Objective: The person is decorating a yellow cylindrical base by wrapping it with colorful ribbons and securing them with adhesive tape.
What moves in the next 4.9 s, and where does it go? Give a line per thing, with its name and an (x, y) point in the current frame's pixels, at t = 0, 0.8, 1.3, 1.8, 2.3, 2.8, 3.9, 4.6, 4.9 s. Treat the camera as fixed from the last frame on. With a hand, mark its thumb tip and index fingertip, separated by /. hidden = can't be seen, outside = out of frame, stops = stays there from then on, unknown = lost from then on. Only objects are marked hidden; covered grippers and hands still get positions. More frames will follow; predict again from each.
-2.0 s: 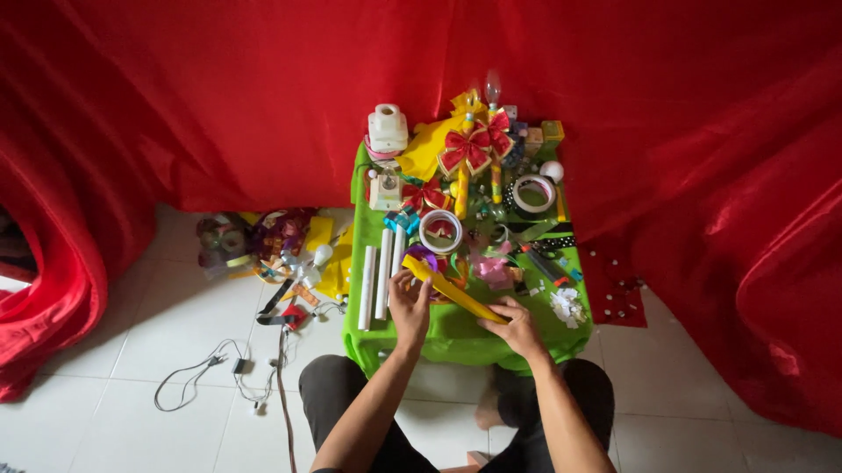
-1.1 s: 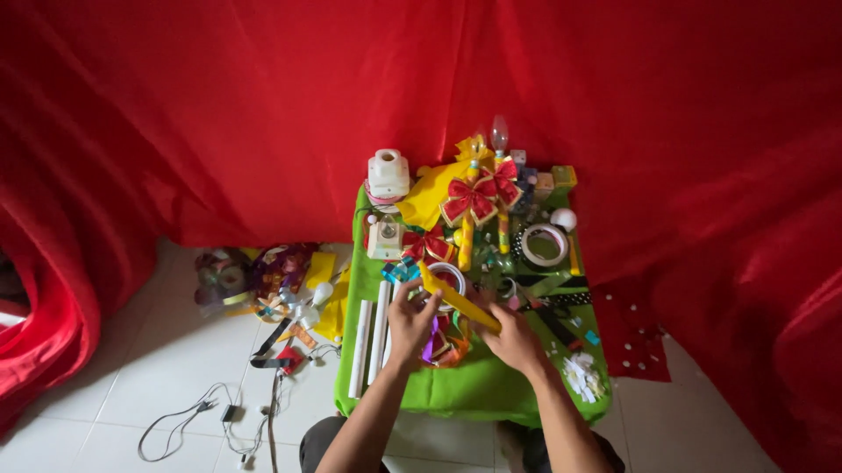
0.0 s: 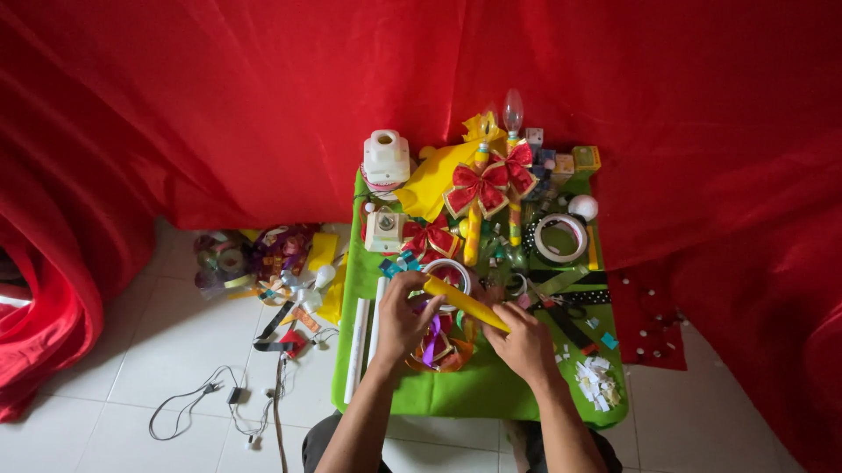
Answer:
yellow paper-wrapped tube: (479, 310) (495, 311) (499, 312) (489, 310) (489, 314) (494, 314) (505, 317) (503, 317) (498, 309)
left hand: (443, 295)/(428, 277) (449, 300)/(437, 288) (450, 308)/(442, 302) (446, 302)/(433, 291) (450, 307)/(443, 304) (449, 305)/(440, 299) (434, 315)/(440, 307) (428, 316)/(441, 308) (442, 310)/(443, 277)
right hand: (483, 325)/(487, 314) (495, 322)/(500, 306) (491, 317)/(500, 303) (487, 318)/(493, 302) (494, 321)/(498, 307) (487, 322)/(493, 308) (496, 317)/(495, 301) (498, 323)/(494, 306) (497, 320)/(498, 297)

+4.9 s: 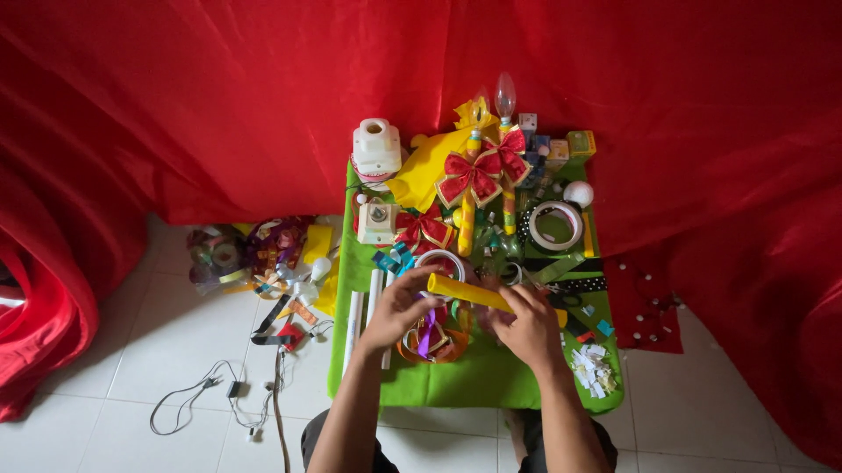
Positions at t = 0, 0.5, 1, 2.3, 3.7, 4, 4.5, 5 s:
yellow paper-wrapped tube: (495, 300) (477, 252) (529, 273) (537, 277) (469, 303) (470, 302) (472, 314) (471, 316)
left hand: (437, 303)/(438, 269) (422, 280)/(414, 267) (484, 328)/(476, 318) (495, 341)/(483, 302) (453, 296)/(442, 276) (455, 298)/(445, 277) (452, 298)/(440, 294) (452, 300)/(437, 278)
right hand: (494, 310)/(495, 288) (512, 297)/(532, 285) (505, 298)/(511, 268) (524, 295)/(519, 269) (478, 322)/(472, 295) (478, 321)/(470, 290) (477, 327)/(467, 301) (471, 325)/(464, 302)

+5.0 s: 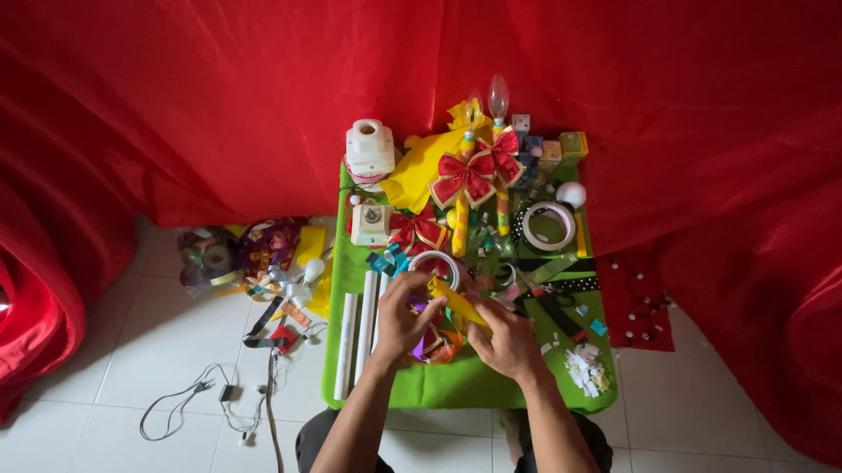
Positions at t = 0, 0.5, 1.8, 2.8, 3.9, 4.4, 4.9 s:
yellow paper-wrapped tube: (468, 313) (472, 312) (476, 313) (482, 311) (488, 307) stops
left hand: (449, 297)/(433, 276) (448, 296)/(437, 291) (449, 306)/(433, 304) (450, 305)/(441, 300) (450, 301)/(437, 294) (446, 294)/(442, 299) (445, 294)/(443, 302)
right hand: (468, 322)/(461, 300) (469, 322)/(464, 301) (475, 319)/(471, 303) (474, 313)/(479, 300) (480, 305)/(478, 295) stops

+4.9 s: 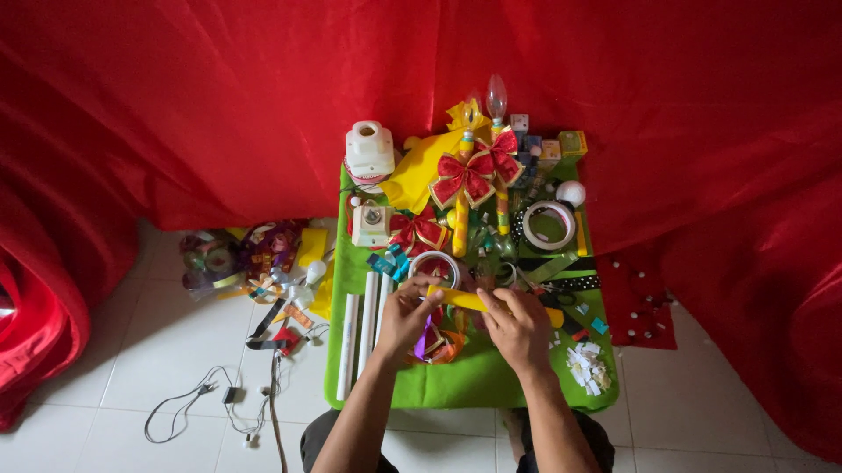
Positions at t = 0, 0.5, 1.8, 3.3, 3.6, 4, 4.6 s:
yellow paper-wrapped tube: (493, 305) (492, 307) (471, 363) (466, 352) (461, 357) (462, 350) (456, 353)
left hand: (445, 295)/(444, 303) (449, 298)/(438, 298) (430, 387)/(418, 378) (422, 352)/(421, 355) (414, 353)/(415, 355) (413, 355)/(414, 345) (414, 357)/(404, 347)
right hand: (484, 304)/(480, 294) (483, 304)/(478, 294) (501, 362)/(509, 346) (494, 358)/(504, 348) (499, 365)/(503, 348) (494, 358)/(503, 345) (483, 361)/(499, 351)

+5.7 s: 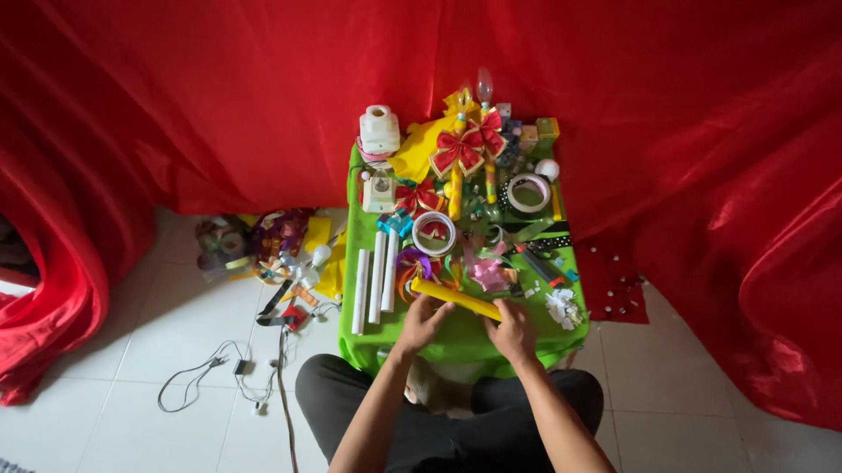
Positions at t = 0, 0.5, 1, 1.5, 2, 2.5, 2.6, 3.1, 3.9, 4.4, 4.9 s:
yellow paper-wrapped tube: (459, 298) (446, 297) (440, 296) (438, 296) (438, 297) (438, 294) (437, 294) (436, 303) (441, 304) (467, 298) (474, 311)
left hand: (451, 307)/(447, 290) (431, 296)/(427, 278) (435, 295)/(429, 280) (434, 298)/(426, 278) (437, 299)/(426, 279) (468, 320)/(436, 280) (468, 320)/(439, 282) (433, 296)/(428, 287) (451, 303)/(447, 285) (448, 309)/(457, 285) (445, 325)/(448, 309)
right hand: (482, 317)/(493, 303) (472, 318)/(477, 308) (469, 322)/(478, 306) (475, 318)/(476, 310) (461, 318)/(466, 306) (471, 322)/(467, 307) (471, 324)/(468, 309) (467, 326)/(464, 315) (478, 311)/(471, 301) (504, 298)/(483, 302) (518, 298)/(518, 292)

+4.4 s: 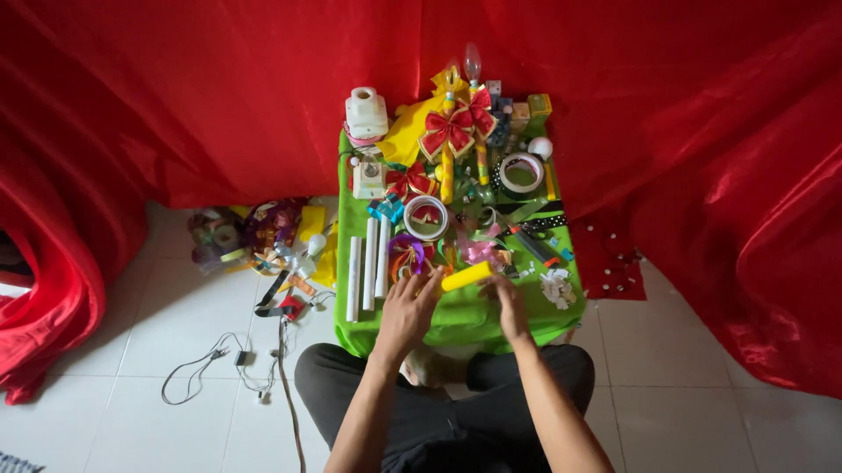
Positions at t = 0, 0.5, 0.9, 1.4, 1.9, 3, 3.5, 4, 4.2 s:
yellow paper-wrapped tube: (457, 280) (465, 292) (463, 285) (458, 289) (456, 290) (493, 295) (490, 286) (429, 300) (420, 295)
left hand: (437, 291)/(445, 267) (436, 308)/(438, 291) (429, 300)/(420, 281) (429, 298)/(421, 286) (428, 302)/(426, 288) (452, 327)/(454, 308) (427, 303)/(428, 295) (417, 296)/(425, 289) (406, 290)/(411, 284)
right hand: (495, 278)/(475, 283) (510, 277)/(510, 271) (505, 285)/(511, 270) (495, 297)/(494, 278) (492, 292)/(488, 287) (486, 306)/(486, 291) (478, 295)/(490, 276) (424, 311)/(433, 284) (418, 315)/(428, 291)

